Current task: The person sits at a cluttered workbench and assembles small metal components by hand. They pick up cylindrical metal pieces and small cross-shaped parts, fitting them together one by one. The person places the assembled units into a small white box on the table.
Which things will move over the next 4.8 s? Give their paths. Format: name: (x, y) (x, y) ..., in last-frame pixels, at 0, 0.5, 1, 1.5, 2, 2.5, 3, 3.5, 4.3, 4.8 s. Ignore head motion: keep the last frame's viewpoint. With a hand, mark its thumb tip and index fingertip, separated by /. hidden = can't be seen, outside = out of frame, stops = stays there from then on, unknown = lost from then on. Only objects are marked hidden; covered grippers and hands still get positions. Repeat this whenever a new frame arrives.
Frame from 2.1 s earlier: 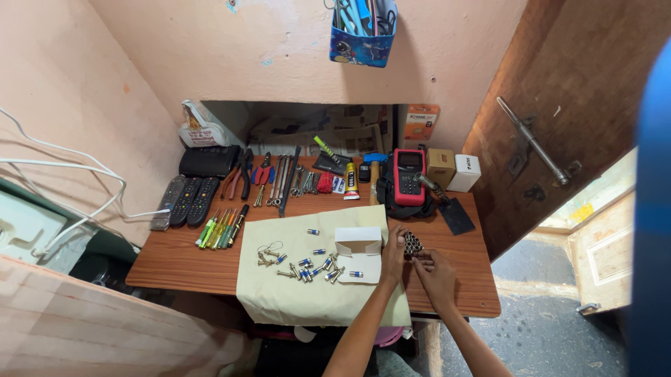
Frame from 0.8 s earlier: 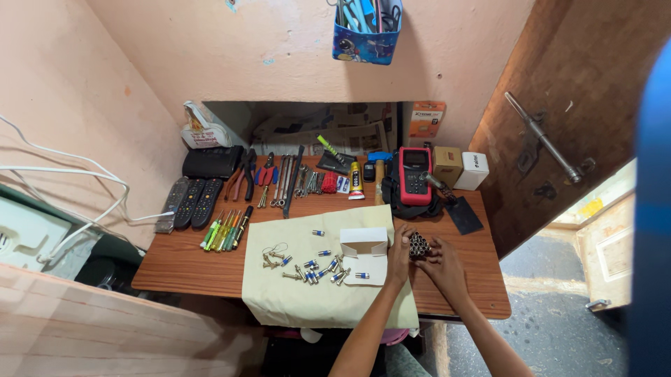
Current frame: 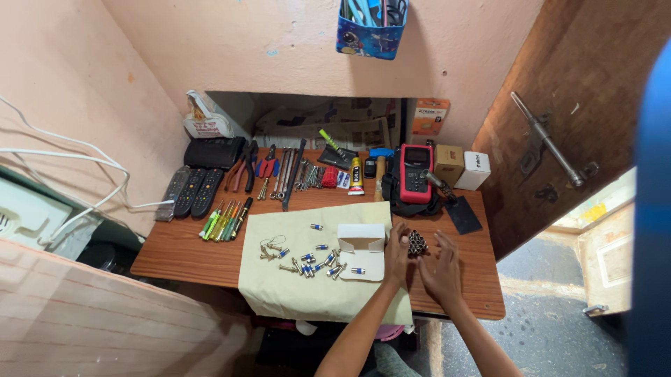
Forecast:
metal connector with blue band: hidden hidden hidden (315, 255) (314, 253) (380, 256) (430, 261) (425, 254) (425, 251) hidden
left hand: (405, 236)/(402, 221) (382, 253)/(375, 234) (280, 264)/(278, 254) (263, 266)/(261, 253) (263, 264)/(259, 251) (330, 252)/(331, 241) (402, 260)/(399, 242) (404, 259)/(398, 241) (403, 260)/(398, 242) (369, 267)/(368, 249)
right hand: (418, 259)/(435, 235) (394, 267)/(397, 255) (329, 266)/(322, 256) (314, 258)/(314, 253) (313, 254)/(316, 249) (379, 260)/(384, 251) (430, 265)/(436, 257) (422, 260)/(435, 250) (428, 256)/(440, 247) (389, 267)/(390, 257)

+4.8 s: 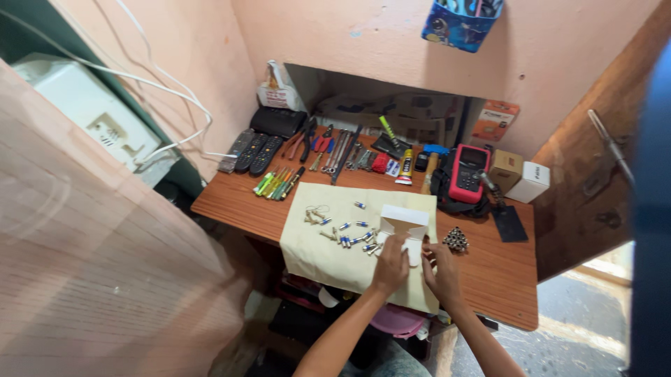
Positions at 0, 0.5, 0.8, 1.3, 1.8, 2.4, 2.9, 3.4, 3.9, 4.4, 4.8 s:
metal connector with blue band: hidden hidden hidden (389, 239) (388, 240) (447, 265) (500, 279) (503, 276) (500, 270) stops
metal connector with blue band: (362, 224) (362, 224) (362, 224) (362, 224) (362, 224) (362, 224) (362, 224) (362, 224) (362, 224) (362, 224) (380, 224)
metal connector with blue band: hidden hidden hidden (354, 234) (376, 233) (438, 263) (490, 276) (495, 274) stops
left hand: (404, 252)/(408, 235) (338, 235)/(341, 225) (353, 241)/(355, 229) (356, 237)/(357, 225) (374, 229)/(373, 220) (440, 268)/(437, 258) (490, 279)/(488, 268) (492, 278)/(488, 266) (472, 283)/(473, 271) (346, 232)/(344, 228) (346, 228)/(342, 226)
right hand: (423, 258)/(427, 248) (387, 250)/(389, 244) (382, 247)/(386, 237) (388, 244)/(390, 233) (394, 241)/(392, 230) (447, 270)/(451, 258) (502, 284)/(510, 275) (500, 281)/(508, 272) (489, 283)/(498, 275) (377, 247)/(374, 239) (364, 223)/(363, 222)

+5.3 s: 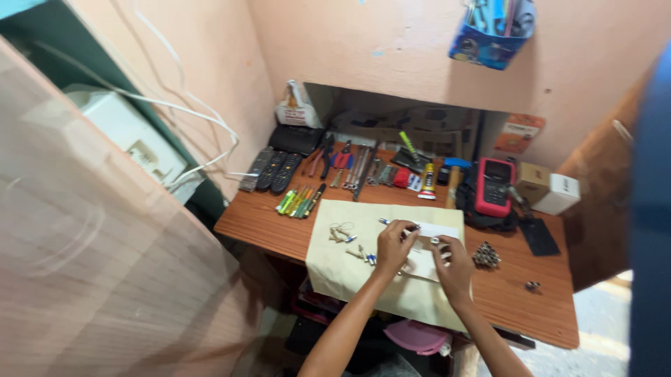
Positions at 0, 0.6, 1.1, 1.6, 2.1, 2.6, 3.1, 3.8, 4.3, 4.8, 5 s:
metal connector with blue band: (384, 221) (384, 221) (384, 221) (384, 221) (384, 221) (384, 221) (384, 221) (379, 213) (392, 231) (529, 290) (542, 302)
metal connector with blue band: (434, 241) (539, 299) (538, 294) (537, 293) (537, 294) hidden hidden hidden hidden hidden hidden
metal connector with blue band: (415, 229) (507, 297) (519, 288) (523, 289) (526, 291) hidden hidden hidden hidden hidden hidden
metal connector with blue band: hidden hidden hidden hidden hidden hidden hidden hidden (379, 232) (470, 284) (496, 295)
left hand: (418, 233)/(414, 227) (509, 303)/(504, 293) (517, 292)/(508, 285) (518, 293)/(509, 286) (525, 297)/(517, 290) (523, 299)/(514, 288) (445, 260)/(446, 253) (347, 239)/(346, 236) (386, 232)/(385, 227) (479, 290)/(476, 277) (502, 302)/(499, 293)
right hand: (433, 248)/(439, 239) (537, 303)/(547, 301) (536, 297)/(545, 296) (535, 299)/(546, 291) (533, 300)/(546, 289) (535, 303)/(550, 290) (462, 271)/(466, 260) (380, 226)/(374, 212) (394, 239)/(390, 227) (522, 289)/(533, 285) (540, 305)/(555, 298)

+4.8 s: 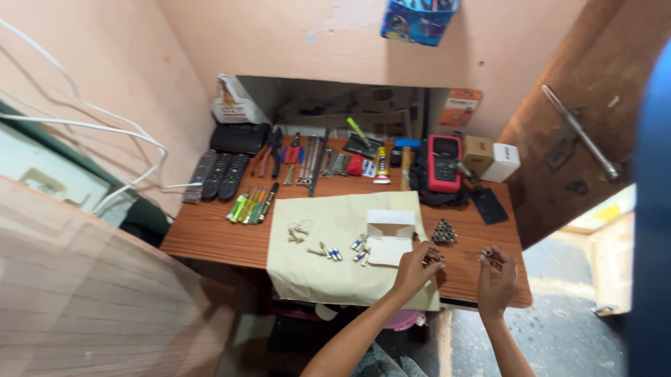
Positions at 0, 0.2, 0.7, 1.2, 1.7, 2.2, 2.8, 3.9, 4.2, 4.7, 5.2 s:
metal connector with blue band: (489, 254) (502, 263) (501, 259) (502, 257) (498, 258) hidden hidden hidden hidden hidden hidden
metal connector with blue band: (435, 259) (460, 265) (479, 255) (483, 255) (485, 256) hidden hidden hidden hidden hidden hidden
metal connector with blue band: hidden hidden hidden hidden hidden hidden hidden (405, 241) (453, 257) (478, 262) (494, 267)
metal connector with blue band: hidden hidden hidden hidden hidden hidden hidden (433, 241) (508, 259) (508, 264) (502, 262)
left hand: (443, 264)/(439, 251) (466, 271)/(462, 262) (480, 259)/(477, 251) (480, 259)/(483, 248) (482, 259)/(482, 244) (468, 262)/(466, 244) (329, 244)/(324, 233) (409, 248)/(406, 233) (457, 265)/(452, 255) (478, 268)/(474, 258) (497, 274)/(490, 266)
right hand: (482, 256)/(491, 249) (500, 266)/(512, 257) (500, 264)/(510, 253) (503, 263)/(508, 251) (501, 265)/(508, 253) (491, 266)/(499, 259) (353, 259)/(348, 242) (435, 242)/(432, 233) (505, 262)/(508, 256) (503, 267)/(511, 260) (501, 266)/(509, 256)

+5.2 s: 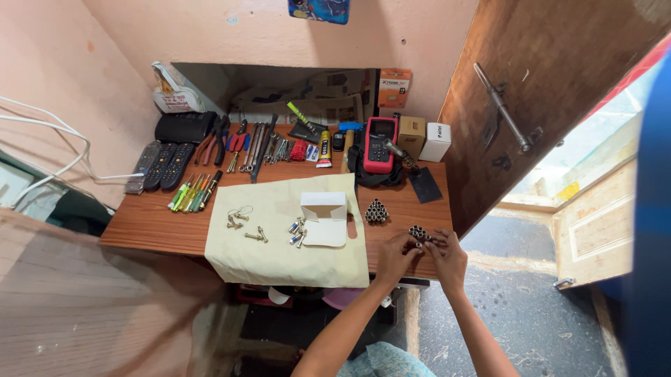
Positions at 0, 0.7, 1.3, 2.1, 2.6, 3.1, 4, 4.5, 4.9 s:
metal connector with blue band: hidden hidden hidden hidden (284, 235) (312, 238) (366, 244) (411, 250) (422, 249)
metal connector with blue band: hidden hidden hidden hidden hidden hidden (425, 246) (438, 245) (432, 243)
left hand: (420, 250)/(414, 243) (424, 247)/(417, 243) (421, 246)/(417, 242) (284, 229)/(282, 227) (288, 242)/(286, 235) (281, 238)/(278, 235) (374, 244)/(371, 241) (410, 254)/(407, 248) (425, 252)/(420, 247)
right hand: (428, 243)/(436, 233) (429, 243)/(435, 232) (427, 244)/(436, 232) (324, 240)/(319, 231) (294, 229)/(287, 221) (285, 227)/(280, 221) (420, 246)/(426, 244) (436, 248)/(442, 243) (431, 249)/(435, 240)

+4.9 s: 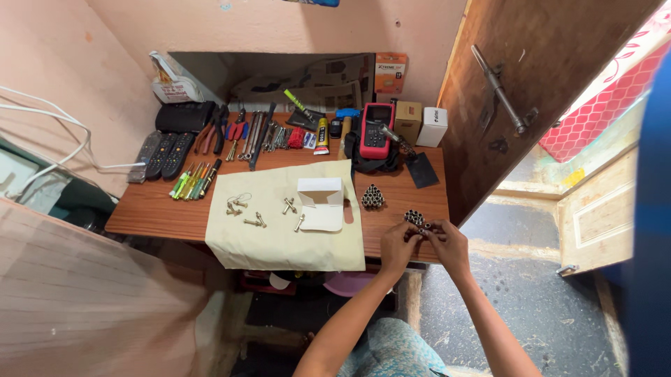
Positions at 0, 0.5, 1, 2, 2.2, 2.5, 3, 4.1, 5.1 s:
cluster of upright metal connectors: (415, 219) (417, 219) (419, 220) (418, 216) (420, 217) (419, 218) (418, 217) (416, 218) (398, 211)
left hand: (420, 235)/(415, 229) (417, 231)/(409, 226) (405, 222)/(406, 208) (406, 223)/(408, 203) (408, 223)/(411, 205) (406, 222)/(409, 207) (405, 222)/(410, 207) (404, 221)/(406, 206) (233, 224)/(231, 211)
right hand: (427, 232)/(430, 223) (425, 232)/(432, 218) (414, 233)/(423, 210) (412, 231)/(421, 204) (412, 231)/(419, 204) (411, 229)/(417, 207) (411, 226)/(416, 208) (408, 230)/(429, 198) (293, 223)/(288, 215)

